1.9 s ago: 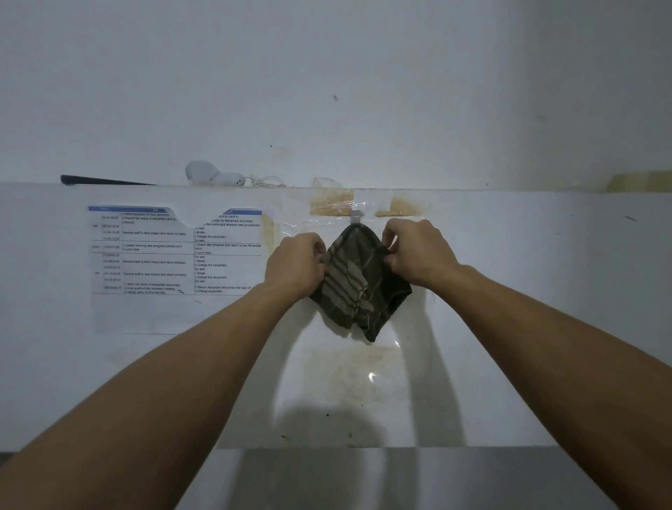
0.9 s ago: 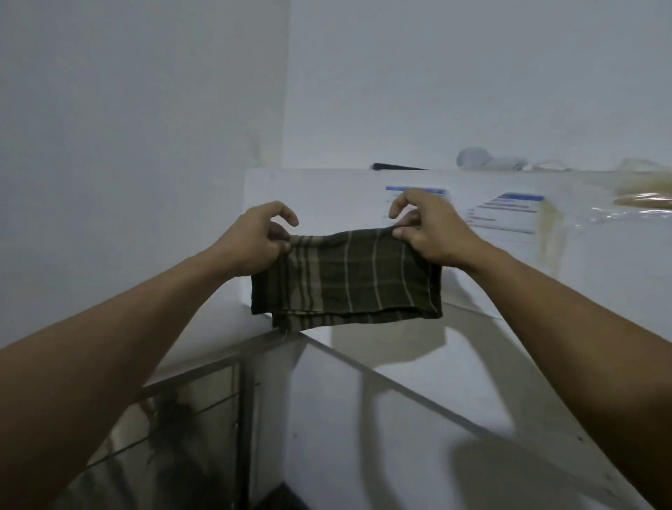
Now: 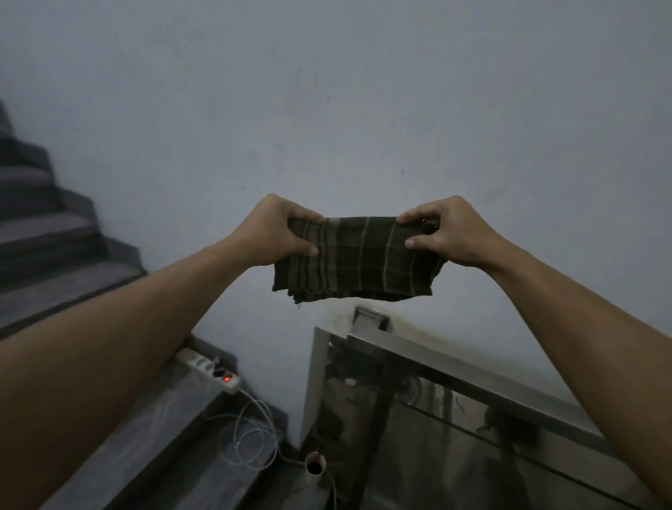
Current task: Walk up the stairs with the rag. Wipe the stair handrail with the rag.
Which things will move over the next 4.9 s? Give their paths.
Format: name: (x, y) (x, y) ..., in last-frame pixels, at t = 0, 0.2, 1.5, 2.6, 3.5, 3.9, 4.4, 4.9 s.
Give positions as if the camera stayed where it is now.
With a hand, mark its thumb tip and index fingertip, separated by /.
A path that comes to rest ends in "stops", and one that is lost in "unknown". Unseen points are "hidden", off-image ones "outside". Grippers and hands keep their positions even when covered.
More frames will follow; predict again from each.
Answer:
green plaid rag: (357, 258) (282, 255) outside outside hidden hidden hidden hidden
left hand: (319, 252)/(324, 221) (238, 252)/(242, 219) outside outside unknown
right hand: (407, 245)/(398, 222) (328, 238)/(319, 216) outside outside unknown

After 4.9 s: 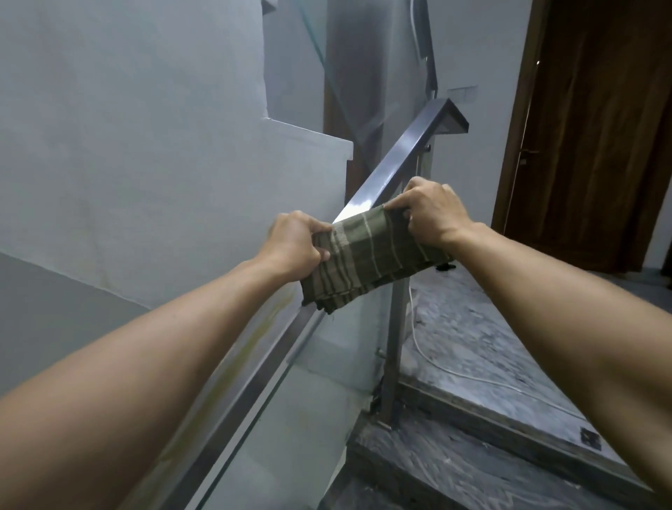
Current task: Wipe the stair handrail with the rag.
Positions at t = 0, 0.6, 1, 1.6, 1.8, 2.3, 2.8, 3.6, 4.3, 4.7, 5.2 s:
green plaid rag: (368, 253) (350, 229) (351, 224) (345, 224) (342, 228) (320, 263) (280, 317) (178, 474) outside outside outside
left hand: (330, 250)/(332, 225) (326, 239)/(320, 239) (345, 240)/(335, 216) (345, 252)/(324, 221) (343, 257)/(321, 226) (321, 300)/(292, 262) (283, 347)/(244, 318) outside/(127, 470) outside outside outside
right hand: (404, 209)/(383, 205) (362, 189)/(351, 191) (371, 202)/(355, 191) (364, 229)/(353, 190) (361, 237)/(349, 193) (338, 269)/(322, 224) (303, 320)/(283, 271) (211, 459)/(169, 423) outside outside outside

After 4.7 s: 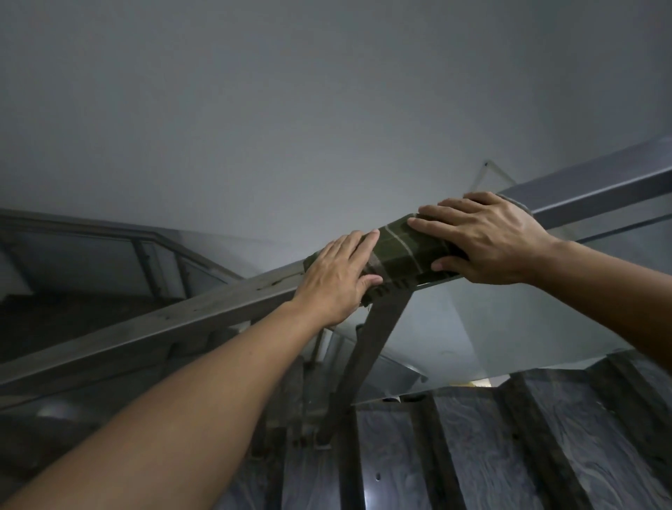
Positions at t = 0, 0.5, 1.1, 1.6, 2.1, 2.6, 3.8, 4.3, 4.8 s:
green plaid rag: (402, 252) (330, 277) (268, 296) (209, 314) (153, 334) (96, 352) outside outside outside
left hand: (380, 273)/(373, 226) (312, 295)/(307, 251) (247, 313)/(244, 269) (194, 330)/(192, 288) (140, 349)/(139, 308) (84, 363)/(83, 325) outside outside outside
right hand: (432, 264)/(413, 219) (349, 287)/(343, 245) (271, 312)/(274, 265) (206, 330)/(213, 283) (152, 348)/(155, 303) (91, 365)/(99, 323) outside outside outside

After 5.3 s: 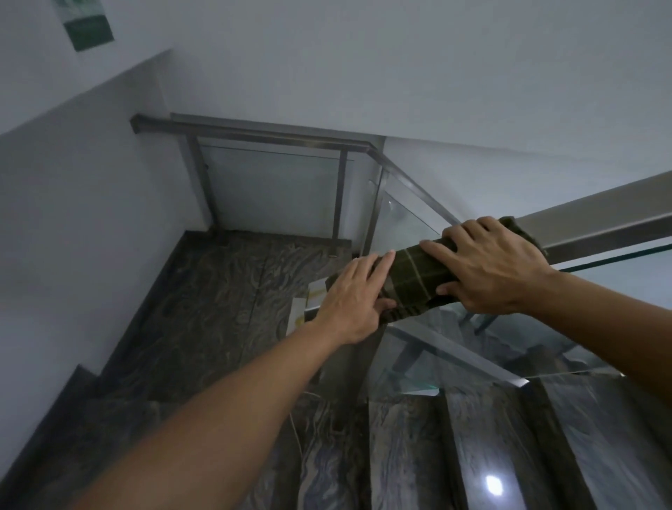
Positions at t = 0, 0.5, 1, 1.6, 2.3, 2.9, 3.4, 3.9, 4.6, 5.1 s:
green plaid rag: (418, 277) (368, 290) (334, 296) (319, 302) (320, 304) (318, 301) (326, 304) (311, 312) (303, 321) (287, 336)
left hand: (394, 299)/(387, 247) (348, 308)/(344, 262) (323, 322)/(304, 274) (307, 340)/(300, 283) (303, 328)/(315, 283) (289, 306)/(329, 287) (305, 319)/(333, 303) (302, 321)/(327, 302) (295, 305)/(315, 306) (287, 317)/(306, 324)
right hand: (430, 290)/(422, 240) (379, 301)/(373, 256) (342, 311)/(337, 268) (323, 324)/(316, 273) (323, 329)/(313, 272) (314, 325)/(319, 274) (307, 303)/(324, 276) (309, 318)/(307, 288) (306, 327)/(304, 341) (279, 348)/(304, 354)

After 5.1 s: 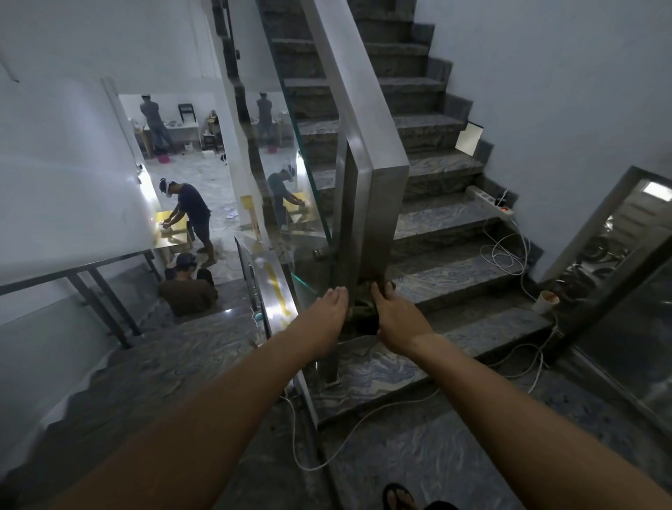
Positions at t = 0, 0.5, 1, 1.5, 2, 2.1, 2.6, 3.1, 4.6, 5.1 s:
green plaid rag: (360, 311) (334, 335) (321, 335) (318, 337) (308, 339) (301, 335) (281, 330) (278, 302) (294, 338) (326, 332)
left hand: (332, 327)/(344, 280) (302, 350)/(306, 306) (306, 351)/(292, 307) (298, 324)/(287, 313) (298, 330)/(283, 291) (294, 325)/(282, 288) (284, 296)/(285, 275) (282, 278)/(282, 257) (280, 314)/(261, 301) (320, 325)/(294, 299)
right hand: (376, 320)/(374, 277) (344, 355)/(351, 306) (337, 353)/(344, 308) (337, 346)/(338, 317) (324, 367)/(323, 333) (319, 366)/(318, 333) (291, 355)/(292, 329) (266, 337)/(279, 318) (314, 364)/(308, 330) (368, 353)/(348, 315)

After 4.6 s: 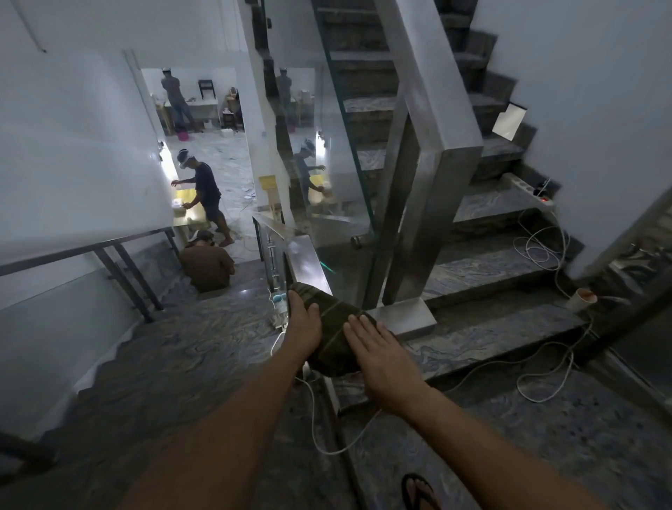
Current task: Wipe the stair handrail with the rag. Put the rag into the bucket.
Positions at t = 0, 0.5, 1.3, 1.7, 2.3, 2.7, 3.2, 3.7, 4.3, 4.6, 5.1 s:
green plaid rag: (333, 329) (367, 325) (323, 289) (318, 282) (328, 346) (364, 437) (505, 417) (598, 372) outside outside outside
left hand: (317, 303)/(296, 289) (360, 317)/(333, 288) (327, 254)/(320, 233) (315, 248)/(303, 229) (306, 316)/(313, 330) (342, 413)/(327, 410) (492, 417)/(480, 404) (550, 354)/(551, 350) outside outside outside
right hand: (358, 360)/(348, 322) (411, 350)/(390, 309) (325, 314)/(334, 290) (317, 313)/(326, 281) (351, 391)/(333, 368) (406, 425)/(390, 411) (538, 354)/(510, 347) outside/(654, 333) outside outside outside

